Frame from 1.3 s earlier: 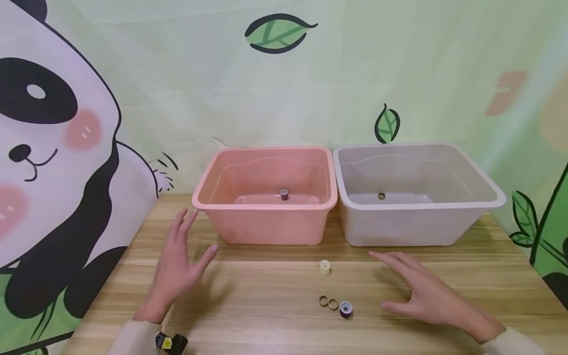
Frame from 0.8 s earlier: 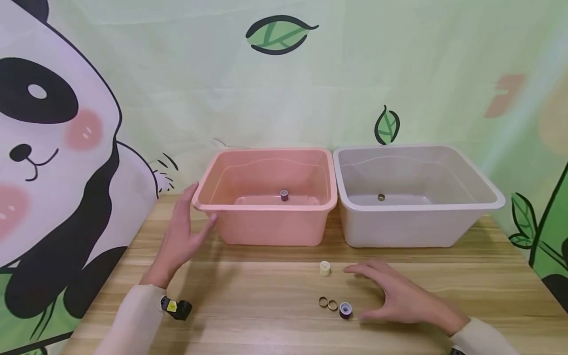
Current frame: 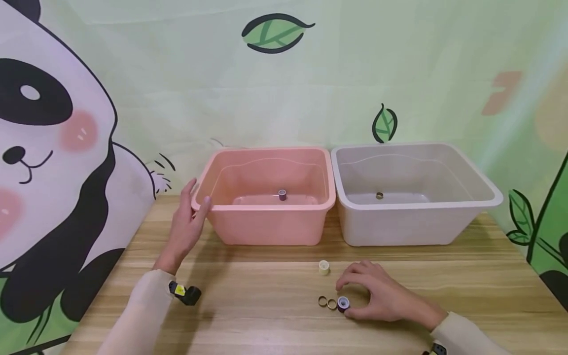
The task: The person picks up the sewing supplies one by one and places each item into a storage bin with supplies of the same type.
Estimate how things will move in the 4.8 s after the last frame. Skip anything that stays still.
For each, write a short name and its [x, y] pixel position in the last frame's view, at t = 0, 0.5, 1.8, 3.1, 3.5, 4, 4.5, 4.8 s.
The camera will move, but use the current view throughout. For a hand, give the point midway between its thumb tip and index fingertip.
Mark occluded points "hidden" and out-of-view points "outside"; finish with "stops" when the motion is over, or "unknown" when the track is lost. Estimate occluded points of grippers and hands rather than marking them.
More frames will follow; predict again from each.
dark maroon thread spool: [343, 304] [342, 298] [346, 284] [340, 242] [330, 218] [319, 190] [312, 174] [306, 166]
right hand: [333, 293] [333, 292] [337, 279] [333, 239] [323, 217] [312, 192] [304, 177] [299, 169]

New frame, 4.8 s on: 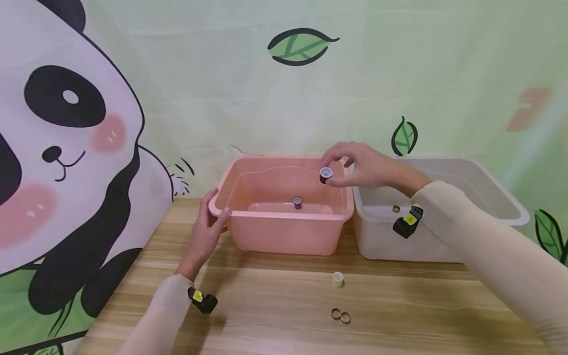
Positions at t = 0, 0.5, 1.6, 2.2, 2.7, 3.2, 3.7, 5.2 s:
dark maroon thread spool: [326, 175] [315, 166] [297, 157] [293, 158] [292, 207] stops
right hand: [318, 178] [308, 170] [292, 163] [288, 165] [284, 163] [283, 162] [285, 159] [318, 176]

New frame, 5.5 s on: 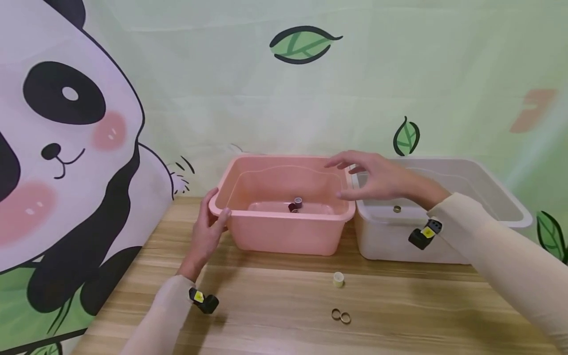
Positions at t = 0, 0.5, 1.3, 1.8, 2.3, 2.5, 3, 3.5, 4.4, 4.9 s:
right hand: [324, 181] [328, 188] [334, 207] [337, 226] [337, 247] [335, 255] [334, 265] [333, 267] [330, 272] [333, 275]

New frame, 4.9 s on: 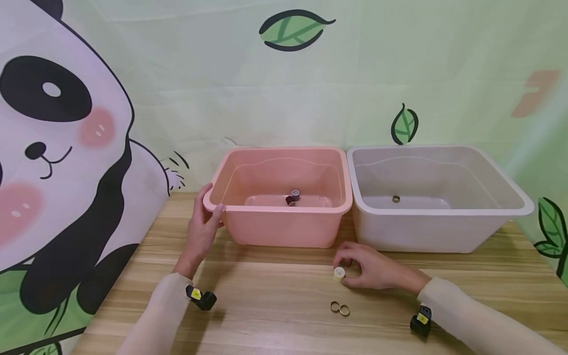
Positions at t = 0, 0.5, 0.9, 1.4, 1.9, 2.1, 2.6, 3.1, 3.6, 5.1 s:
pale yellow thread spool: [339, 273] [339, 274] [339, 274] [339, 275] [338, 276] [339, 276] [338, 276] [337, 273] [335, 254] [306, 193]
right hand: [331, 269] [332, 269] [331, 269] [331, 270] [331, 270] [332, 271] [331, 269] [329, 266] [327, 251] [302, 193]

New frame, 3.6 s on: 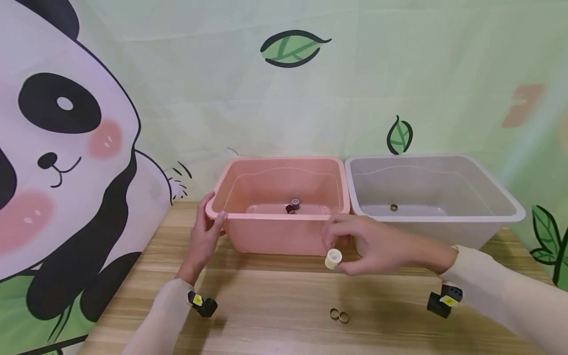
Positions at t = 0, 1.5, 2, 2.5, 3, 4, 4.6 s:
pale yellow thread spool: [333, 258] [303, 199] [294, 185] [285, 173] [281, 167] [285, 165] [303, 212]
right hand: [325, 257] [301, 200] [295, 187] [289, 176] [285, 170] stops

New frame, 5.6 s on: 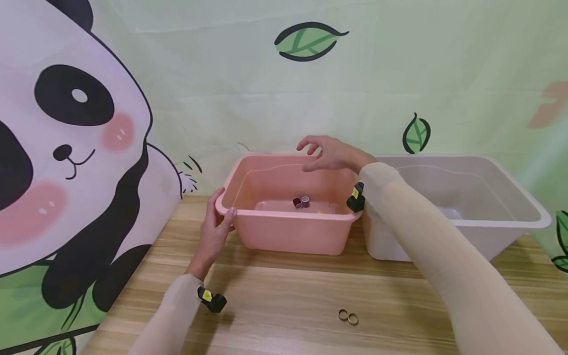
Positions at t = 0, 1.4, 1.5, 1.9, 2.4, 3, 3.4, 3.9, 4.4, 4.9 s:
right hand: [295, 161] [304, 167] [306, 169] [314, 177] [322, 186] [330, 204] [333, 220] [336, 249] [341, 270] [343, 292]

